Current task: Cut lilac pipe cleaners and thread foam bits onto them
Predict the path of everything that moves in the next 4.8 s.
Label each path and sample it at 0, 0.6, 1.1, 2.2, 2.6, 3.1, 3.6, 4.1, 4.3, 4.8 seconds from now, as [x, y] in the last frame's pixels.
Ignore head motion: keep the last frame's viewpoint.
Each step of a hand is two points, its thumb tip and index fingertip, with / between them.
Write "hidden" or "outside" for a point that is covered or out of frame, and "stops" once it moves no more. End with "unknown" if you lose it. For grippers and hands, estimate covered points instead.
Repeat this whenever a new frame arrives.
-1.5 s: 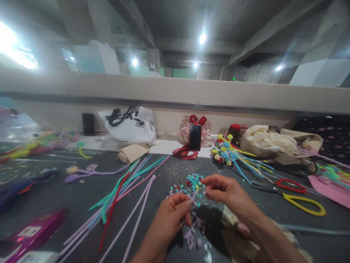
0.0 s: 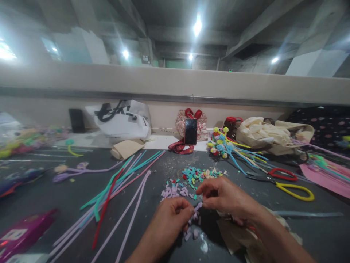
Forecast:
long lilac pipe cleaner: [195, 210] [195, 212] [171, 227] [186, 194] [172, 202] [170, 205] [171, 206] [170, 205] [171, 206] [170, 210]
short lilac pipe cleaner piece: [199, 205] [199, 207] hidden [191, 191] [187, 193] [187, 198] [188, 194] [185, 193] [183, 193] hidden
left hand: [194, 209]/[192, 221] [195, 211]/[192, 223] [189, 197]/[188, 209] [189, 194]/[185, 202] [186, 191]/[183, 195] [188, 196]/[181, 201] [187, 192]/[184, 200] [184, 191]/[182, 200] [184, 194]/[180, 203] [180, 196]/[178, 202]
right hand: [207, 205]/[197, 198] [206, 209]/[198, 207] [205, 182]/[202, 186] [197, 188]/[197, 193] [192, 188]/[194, 192] [190, 197]/[191, 201] [190, 194]/[191, 200] [189, 195]/[185, 201] [188, 196]/[185, 203] [192, 190]/[196, 196]

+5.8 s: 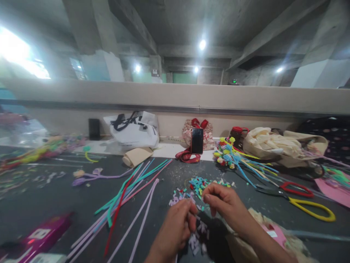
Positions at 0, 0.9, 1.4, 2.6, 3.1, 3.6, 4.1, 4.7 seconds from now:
long lilac pipe cleaner: [177, 254] hidden hidden hidden [187, 227] [186, 227] [184, 217] [193, 209]
left hand: [192, 199]/[197, 212] [199, 209]/[203, 225] [198, 210]/[203, 226] [197, 208]/[203, 224] [193, 211]/[194, 222] [192, 211]/[193, 223] [185, 198]/[193, 199] [187, 196]/[196, 198]
right hand: [205, 197]/[205, 204] [205, 200]/[204, 207] [205, 200]/[202, 206] [205, 198]/[200, 202] [206, 203]/[196, 195] [206, 206]/[196, 192] [200, 197]/[202, 215] [190, 215]/[189, 227]

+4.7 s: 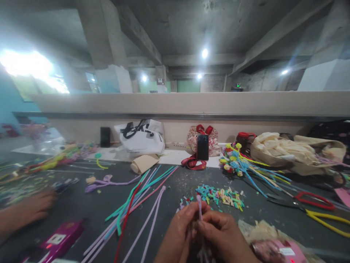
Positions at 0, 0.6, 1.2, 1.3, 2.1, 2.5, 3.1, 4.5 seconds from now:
long lilac pipe cleaner: [201, 218] [196, 223] [196, 223] [196, 223] [182, 243] [177, 259] outside [185, 256]
short lilac pipe cleaner piece: hidden hidden hidden hidden hidden hidden [203, 235] [199, 212]
left hand: [195, 205]/[204, 207] [197, 208]/[200, 213] [199, 209]/[202, 212] [199, 210]/[201, 209] [193, 205]/[191, 210] [192, 204]/[190, 211] [191, 203]/[189, 209] [201, 213]/[198, 217]
right hand: [198, 225]/[198, 237] [193, 230]/[197, 246] [193, 230]/[198, 247] [194, 229]/[197, 245] [215, 203]/[219, 213] [222, 219]/[216, 223] [208, 230]/[203, 236] [207, 220]/[202, 217]

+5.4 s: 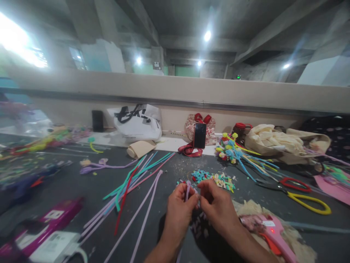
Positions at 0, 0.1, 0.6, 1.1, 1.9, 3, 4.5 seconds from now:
left hand: [200, 196]/[194, 196] [199, 193]/[194, 193] [195, 189]/[190, 190] [195, 192]/[198, 194] [199, 195]/[205, 197] [200, 193]/[198, 196] [198, 193]/[198, 197]
right hand: [202, 197]/[197, 191] [200, 195]/[199, 188] [200, 189]/[200, 198] [203, 190]/[204, 195] [207, 182]/[210, 191] [205, 186]/[207, 193] [205, 187]/[204, 193]

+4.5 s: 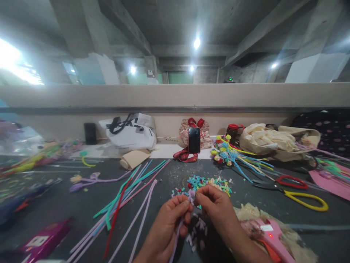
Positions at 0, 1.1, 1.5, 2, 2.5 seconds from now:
right hand: [197, 195]/[197, 202] [195, 194]/[198, 205] [196, 194]/[194, 205] [197, 192]/[200, 209] [195, 196]/[194, 210]

